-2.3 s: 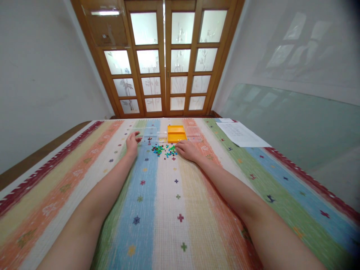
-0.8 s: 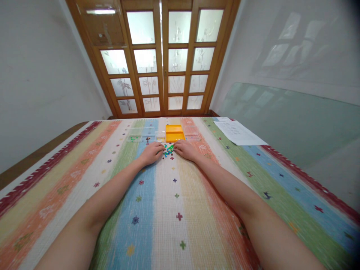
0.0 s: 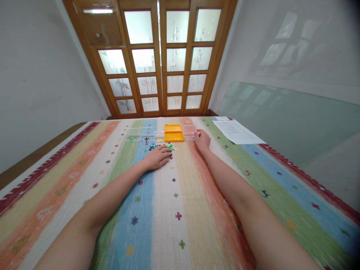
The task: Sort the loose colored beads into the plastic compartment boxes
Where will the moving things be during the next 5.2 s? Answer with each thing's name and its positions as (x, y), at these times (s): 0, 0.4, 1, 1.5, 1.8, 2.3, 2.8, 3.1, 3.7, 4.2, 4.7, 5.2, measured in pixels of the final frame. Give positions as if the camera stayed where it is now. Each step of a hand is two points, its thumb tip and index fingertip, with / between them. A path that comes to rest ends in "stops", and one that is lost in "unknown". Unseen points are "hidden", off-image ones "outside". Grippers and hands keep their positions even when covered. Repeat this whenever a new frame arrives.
white bead: hidden hidden hidden (170, 151) (171, 148) (179, 139) (179, 136) hidden hidden hidden hidden hidden
blue bead: hidden hidden hidden hidden hidden hidden hidden hidden (168, 153) (183, 135) hidden hidden
dark red bead: hidden hidden hidden hidden hidden hidden hidden hidden hidden hidden (162, 155) (149, 146)
left hand: (169, 160)/(174, 156) (166, 156)/(171, 153) (161, 151)/(165, 150) (154, 146)/(157, 147) (154, 146)/(157, 147) (158, 149)/(161, 149) (166, 157)/(170, 156) (163, 153)/(166, 154) (156, 147)/(158, 149) (162, 159)/(163, 158) (163, 157)/(163, 159) (155, 145)/(155, 146)
right hand: (196, 133)/(196, 132) (178, 147)/(175, 147) (172, 153)/(171, 153) (171, 152)/(170, 153) (173, 150)/(172, 151) (180, 141)/(178, 140) (181, 140)/(178, 136) (173, 148)/(171, 150) (169, 155)/(168, 157) (184, 138)/(181, 136) (188, 136)/(187, 134) (186, 138)/(185, 135)

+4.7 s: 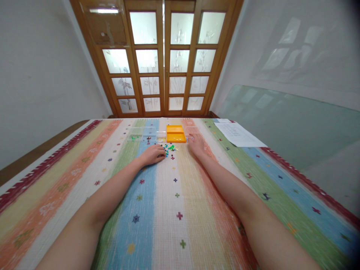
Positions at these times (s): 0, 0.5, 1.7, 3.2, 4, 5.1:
dark red bead: (164, 154) (152, 145) (148, 140) hidden hidden hidden
left hand: (165, 157)/(165, 159) (157, 145)/(157, 146) (146, 143)/(148, 134) (152, 146)/(155, 147) (149, 146)/(150, 146) (151, 149)/(152, 149)
right hand: (190, 137)/(189, 135) (188, 139)/(187, 136) (184, 141)/(181, 139) stops

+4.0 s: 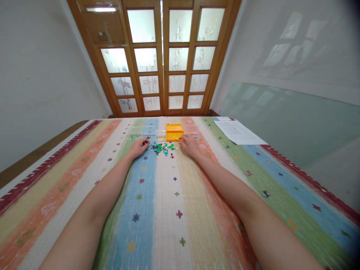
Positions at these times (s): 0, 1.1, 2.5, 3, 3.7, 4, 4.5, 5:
green bead: hidden hidden hidden (151, 145) (135, 135) (132, 136) hidden hidden
left hand: (149, 145)/(150, 145) (151, 148)/(152, 148) (147, 141)/(148, 135) (150, 147)/(152, 147) (138, 136)/(139, 136) (135, 135)/(136, 136) (142, 140)/(144, 136) (152, 147)/(158, 146)

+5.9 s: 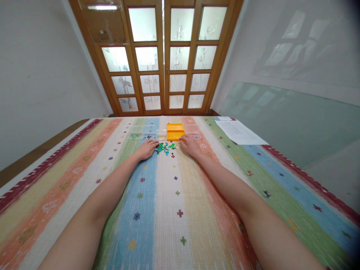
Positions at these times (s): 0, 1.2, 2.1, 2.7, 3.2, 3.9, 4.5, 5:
blue bead: hidden (175, 147) (192, 135) (192, 138) hidden hidden hidden hidden
green bead: hidden hidden hidden hidden hidden (156, 145) (135, 135) hidden
left hand: (156, 148)/(160, 145) (156, 146)/(159, 142) (169, 156)/(173, 150) (169, 156)/(173, 149) (169, 154)/(174, 148) (160, 143)/(164, 140) (134, 138)/(135, 133) (137, 139)/(136, 132)
right hand: (181, 141)/(179, 141) (176, 147)/(175, 148) (192, 136)/(190, 136) (175, 147)/(173, 146) (175, 146)/(173, 146) (174, 147)/(173, 146) (172, 150)/(171, 150) (177, 145)/(174, 145)

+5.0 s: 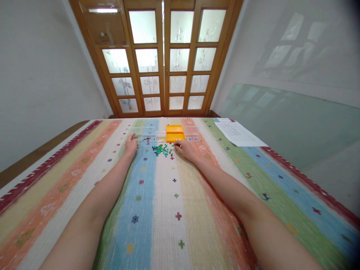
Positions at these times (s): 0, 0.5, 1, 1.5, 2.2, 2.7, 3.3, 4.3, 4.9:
white bead: (174, 145) (179, 139) hidden hidden hidden hidden hidden hidden hidden
left hand: (136, 141)/(136, 134) (151, 145)/(155, 142) (161, 152)/(164, 147) (163, 154)/(167, 149) (168, 156)/(174, 152) (165, 155)/(170, 151) stops
right hand: (176, 147)/(174, 147) (181, 142)/(177, 138) (182, 141)/(179, 135) (179, 144)/(177, 141) (177, 146)/(175, 147) (173, 151)/(171, 150) (176, 146)/(176, 146) (178, 145)/(175, 143) (173, 152)/(173, 152)

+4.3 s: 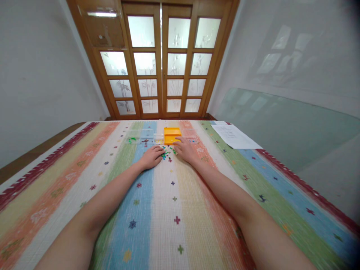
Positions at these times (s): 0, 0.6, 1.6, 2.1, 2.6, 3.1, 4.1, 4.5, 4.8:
dark red bead: hidden hidden hidden hidden hidden hidden (150, 150) (145, 144) (144, 141)
left hand: (162, 157)/(167, 153) (162, 157)/(167, 154) (168, 162)/(172, 159) (169, 164)/(173, 159) (171, 164)/(174, 158) (147, 141)/(151, 140) (149, 151)/(151, 151) (146, 146)/(147, 145) (143, 143)/(145, 143)
right hand: (176, 147)/(173, 145) (171, 154)/(171, 154) (174, 151)/(171, 151) stops

